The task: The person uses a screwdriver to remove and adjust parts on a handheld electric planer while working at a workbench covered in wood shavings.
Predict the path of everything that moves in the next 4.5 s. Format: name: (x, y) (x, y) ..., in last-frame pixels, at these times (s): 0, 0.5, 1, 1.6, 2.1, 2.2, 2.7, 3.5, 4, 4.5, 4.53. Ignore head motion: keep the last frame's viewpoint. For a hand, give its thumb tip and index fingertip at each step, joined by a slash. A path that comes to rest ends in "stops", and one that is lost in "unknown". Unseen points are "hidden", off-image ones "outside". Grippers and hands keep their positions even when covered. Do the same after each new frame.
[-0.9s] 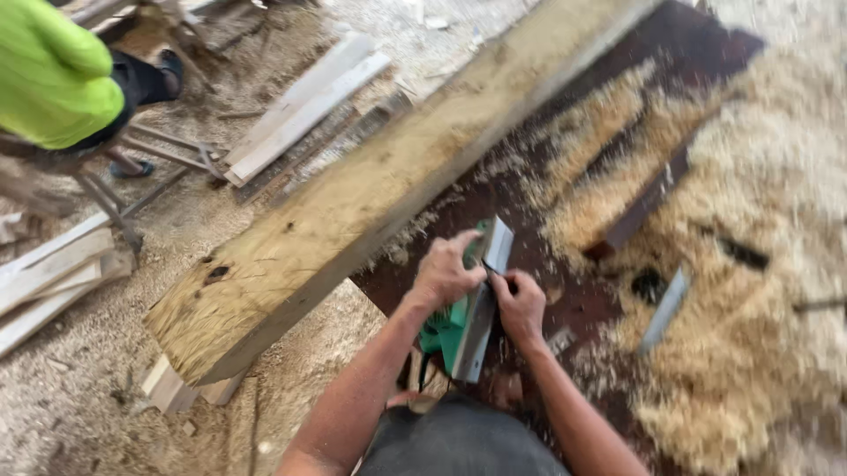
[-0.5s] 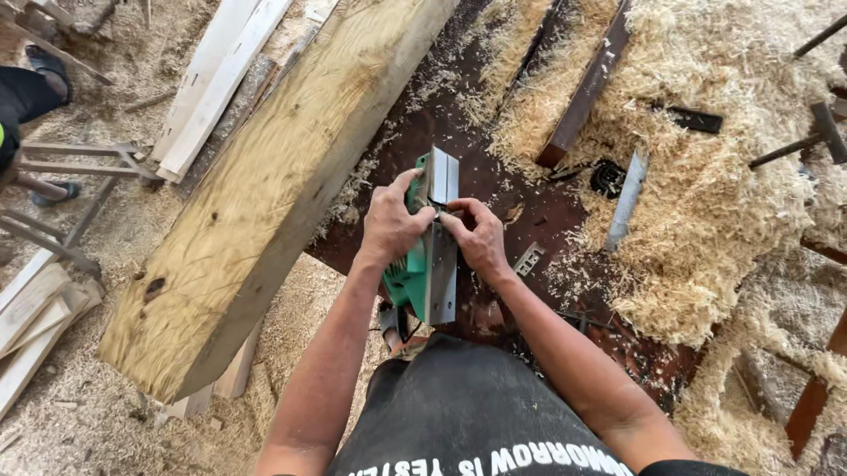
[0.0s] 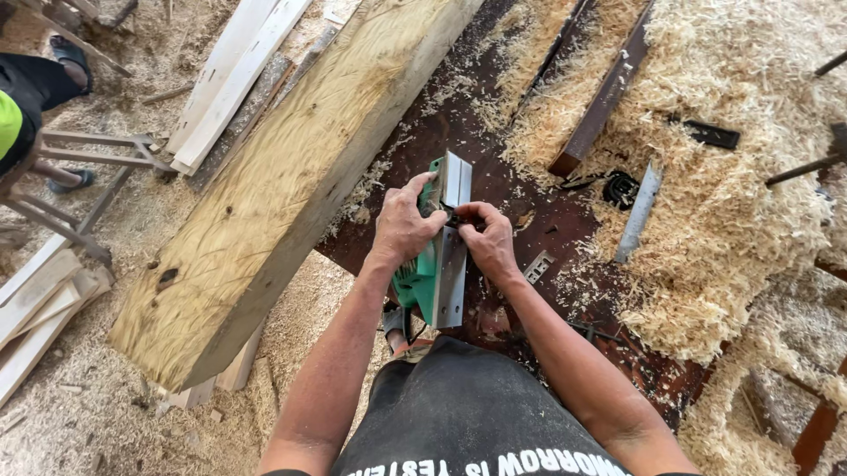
small dark bolt: hidden hidden hidden hidden hidden hidden (450, 215) (454, 219) (556, 221) (553, 237) (552, 237)
left hand: (440, 216)/(429, 173) (440, 217)/(429, 173) (438, 215)/(429, 173) (439, 217)/(429, 174) (438, 217)/(429, 175) (438, 218)/(429, 174) (439, 217)/(429, 174) (439, 218)/(429, 175) (443, 223)/(414, 172) stops
right hand: (462, 223)/(458, 211) (458, 220)/(463, 214) (459, 214)/(464, 222) (462, 213)/(468, 225) (462, 221)/(459, 214) (462, 222)/(459, 214) (460, 217)/(463, 214) (465, 215)/(471, 217) (562, 218)/(561, 215) (559, 237)/(564, 237) (558, 236)/(563, 236)

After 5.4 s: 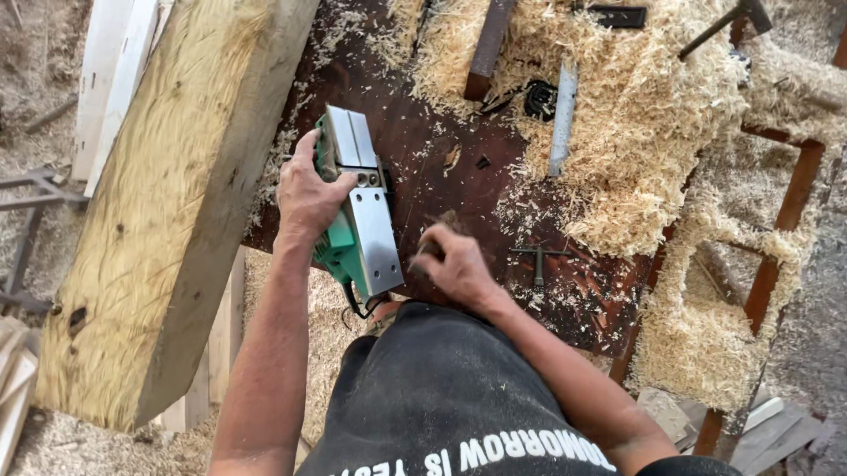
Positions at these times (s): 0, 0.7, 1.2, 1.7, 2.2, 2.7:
green electric planer: (355, 208) (352, 219) (353, 212) (351, 216) (348, 226) (348, 226)
slotted metal blade plate: (431, 241) (417, 228) (408, 221) (401, 215) (413, 204) hidden
dark planer blade clamp: (365, 177) (365, 177) (367, 184) (366, 182) (354, 161) (176, 229)
left hand: (352, 175)/(316, 130) (358, 191)/(316, 127) (351, 187)/(343, 179) (348, 196)/(345, 167) (355, 147)/(349, 144) (136, 193)/(140, 184)
right hand: (419, 251)/(430, 244) (408, 198)/(396, 193) (397, 192)/(385, 183) (394, 184)/(390, 172) (411, 175)/(401, 159) (367, 330)/(385, 243)

